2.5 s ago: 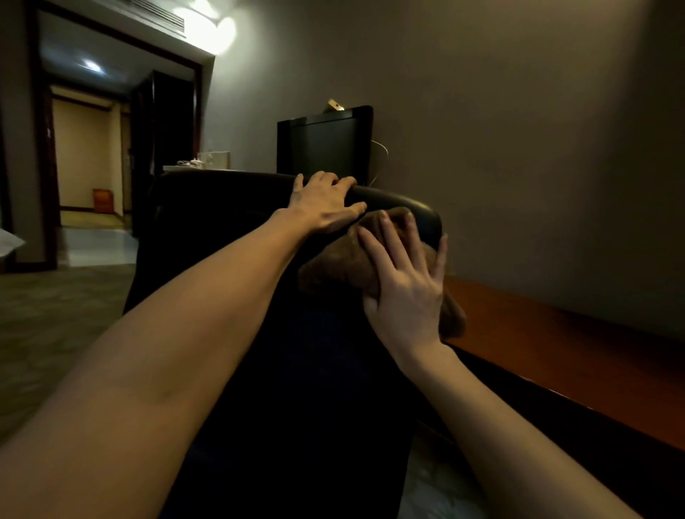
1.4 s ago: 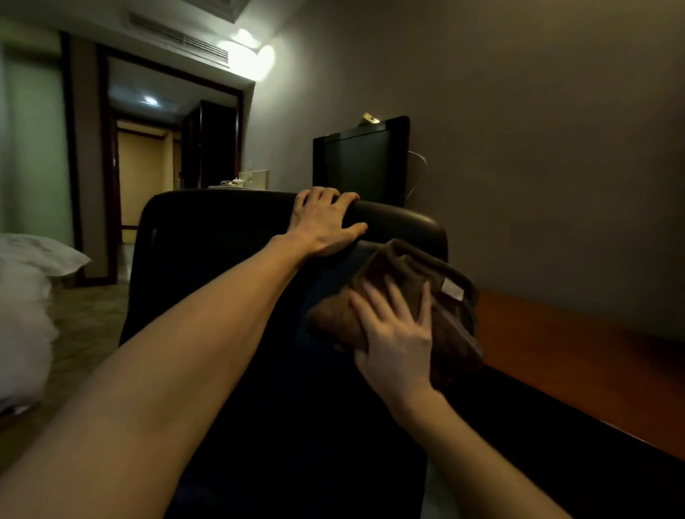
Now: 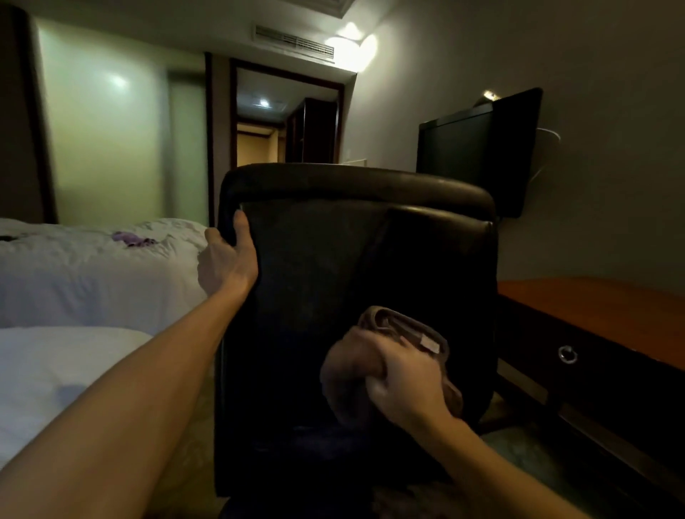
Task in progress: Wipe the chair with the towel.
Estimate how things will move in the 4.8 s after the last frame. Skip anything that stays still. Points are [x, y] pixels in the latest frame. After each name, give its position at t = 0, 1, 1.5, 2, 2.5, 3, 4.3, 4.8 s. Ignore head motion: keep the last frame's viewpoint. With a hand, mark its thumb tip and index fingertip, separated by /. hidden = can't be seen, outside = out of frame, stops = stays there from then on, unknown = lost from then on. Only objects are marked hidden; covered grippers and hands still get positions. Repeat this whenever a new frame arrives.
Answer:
brown towel: [380, 358] [366, 345] [353, 207] [333, 328] [302, 194] [320, 322] [251, 464] [53, 232]
black leather swivel chair: [355, 337] [360, 330] [367, 323] [381, 311] [359, 302] [392, 285] [288, 352] [228, 435]
left hand: [234, 209]/[217, 234] [224, 226]/[218, 237] [227, 229]/[227, 239] [219, 214]/[231, 232] [183, 230]/[227, 236] [196, 225]/[239, 248] [57, 269]/[135, 287] outside/[101, 322]
right hand: [370, 376]/[356, 331] [365, 411]/[323, 364] [307, 224]/[303, 185] [328, 376]/[293, 353] [256, 224]/[238, 198] [313, 377]/[275, 349] outside/[202, 491] [91, 230]/[44, 107]

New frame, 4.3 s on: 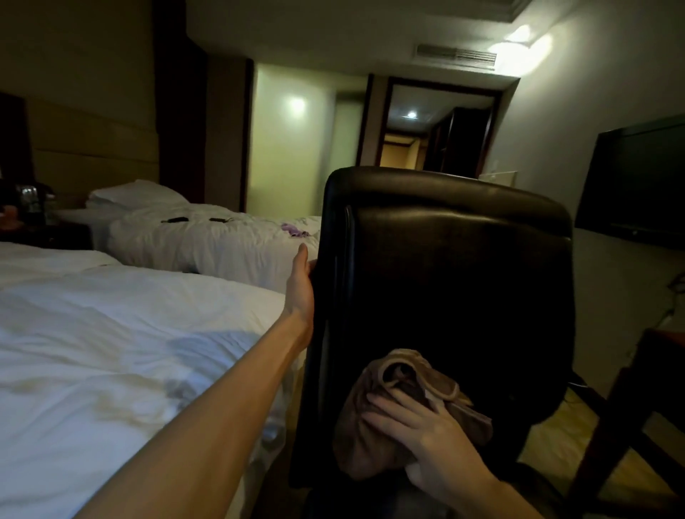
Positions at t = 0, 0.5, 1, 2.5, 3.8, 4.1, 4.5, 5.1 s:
brown towel: [398, 412] [340, 226] [317, 285] [294, 462] [322, 496] [355, 386] [338, 482] [487, 319]
black leather swivel chair: [439, 337] [395, 379] [369, 414] [366, 435] [381, 461] [372, 462] [405, 422] [431, 417]
left hand: [307, 247]/[340, 265] [277, 264]/[324, 284] [221, 270]/[292, 296] [211, 314]/[280, 345] [252, 346]/[274, 357] [266, 347]/[282, 376] [286, 333]/[304, 349] [339, 321]/[308, 304]
right hand: [407, 465]/[365, 415] [358, 228]/[353, 160] [293, 332]/[281, 284] [243, 506]/[249, 485] outside/[276, 508] [317, 405]/[322, 346] [339, 503]/[332, 455] [495, 330]/[506, 288]

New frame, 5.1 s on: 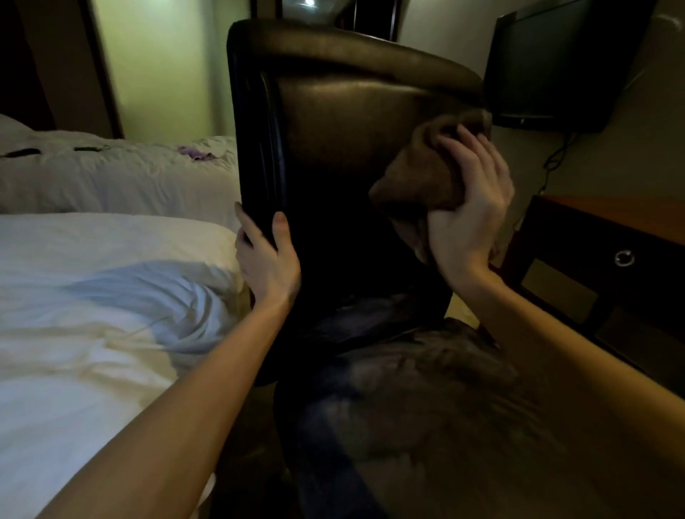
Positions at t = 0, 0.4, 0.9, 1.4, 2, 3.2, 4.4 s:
brown towel: [428, 177] [403, 169] [406, 326] [458, 178] [471, 264] [542, 262] [330, 314]
black leather swivel chair: [380, 289] [412, 268] [439, 246] [430, 253] [431, 268] [448, 263] [415, 283]
left hand: [275, 215]/[235, 205] [308, 199]/[286, 192] [343, 198]/[314, 188] [335, 198]/[309, 190] [336, 199]/[315, 194] [360, 226]/[326, 223] [307, 256]/[292, 275]
right hand: [436, 185]/[445, 139] [392, 207]/[385, 153] [409, 345]/[392, 321] [442, 208]/[438, 160] [474, 285]/[460, 262] [532, 284]/[575, 228] [338, 322]/[342, 294]

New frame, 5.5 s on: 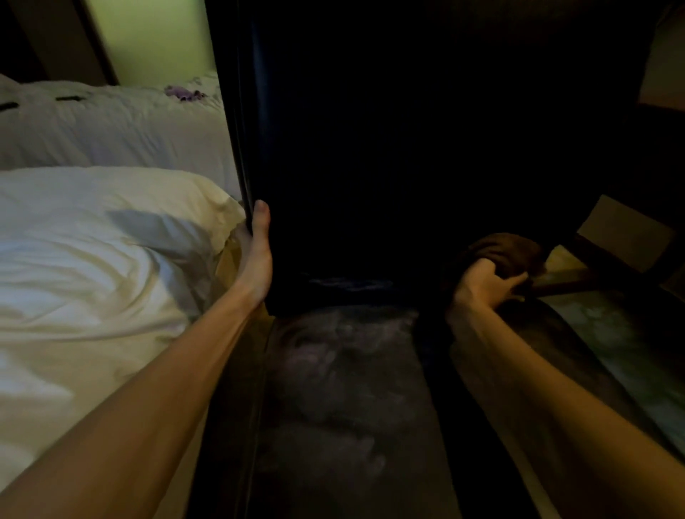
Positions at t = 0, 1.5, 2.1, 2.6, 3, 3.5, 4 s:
brown towel: [498, 262] [578, 264] [523, 271] [345, 287] [259, 309] [264, 322] [77, 303]
black leather swivel chair: [412, 235] [416, 236] [414, 229] [404, 234] [385, 248] [338, 271] [265, 354]
left hand: [259, 199]/[259, 209] [255, 203]/[260, 211] [257, 207]/[257, 212] [238, 216]/[238, 223] [215, 227]/[220, 235] [98, 256]/[171, 273] outside/[74, 389]
right hand: [484, 270]/[520, 271] [586, 261]/[595, 250] [516, 280]/[508, 271] [350, 284]/[357, 281] [261, 306]/[252, 293] [273, 321]/[296, 308] [53, 369]/[142, 240]

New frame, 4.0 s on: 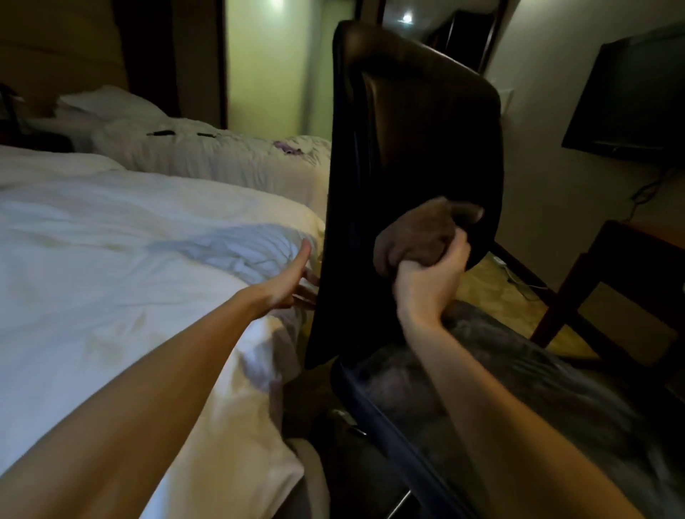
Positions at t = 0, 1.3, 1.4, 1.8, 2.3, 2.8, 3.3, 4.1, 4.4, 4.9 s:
brown towel: [420, 235] [379, 257] [368, 265] [340, 416] [370, 245] [338, 353] [415, 290] [438, 298] [469, 318] [436, 325]
black leather swivel chair: [428, 284] [408, 326] [405, 340] [409, 337] [412, 355] [405, 322] [427, 324] [441, 283] [456, 272] [466, 281]
left hand: [308, 239]/[324, 288] [280, 226]/[332, 287] [283, 225]/[327, 286] [278, 244]/[336, 304] [292, 261]/[328, 287] [271, 262]/[321, 299] [314, 266]/[332, 267] [332, 241]/[356, 248] [346, 236]/[363, 253] [368, 238]/[375, 249]
right hand: [414, 249]/[439, 224] [360, 277]/[348, 254] [339, 287]/[326, 269] [318, 453]/[314, 443] [340, 266]/[321, 248] [321, 383]/[313, 374] [406, 304]/[390, 286] [432, 325]/[421, 294] [463, 350]/[447, 312] [448, 339]/[447, 290]

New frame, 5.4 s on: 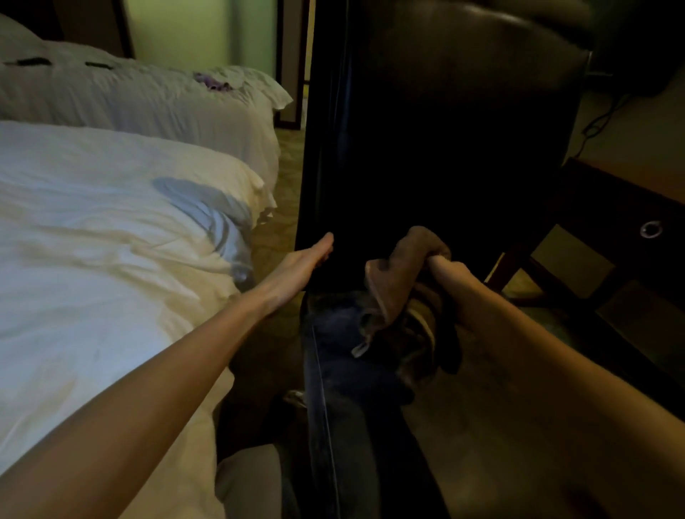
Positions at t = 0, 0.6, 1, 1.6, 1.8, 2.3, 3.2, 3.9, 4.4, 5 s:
brown towel: [409, 302] [381, 315] [412, 266] [335, 288] [339, 293] [359, 264] [341, 396] [354, 356] [347, 436] [352, 370]
black leather swivel chair: [444, 235] [444, 223] [445, 239] [416, 256] [424, 259] [431, 270] [444, 308] [436, 315] [460, 322] [456, 332]
left hand: [333, 237]/[338, 250] [376, 261]/[380, 273] [305, 261]/[312, 277] [281, 294]/[307, 323] [286, 293]/[316, 318] [283, 283]/[306, 304] [280, 288]/[310, 317] [294, 333]/[329, 358] [290, 304]/[316, 338] [303, 375]/[309, 405]
right hand: [426, 265]/[420, 269] [384, 266]/[367, 274] [416, 250]/[419, 239] [309, 308]/[311, 272] [318, 305]/[320, 277] [366, 253]/[361, 245] [346, 421]/[331, 386] [343, 386]/[342, 346] [366, 459]/[348, 432] [324, 403]/[318, 336]

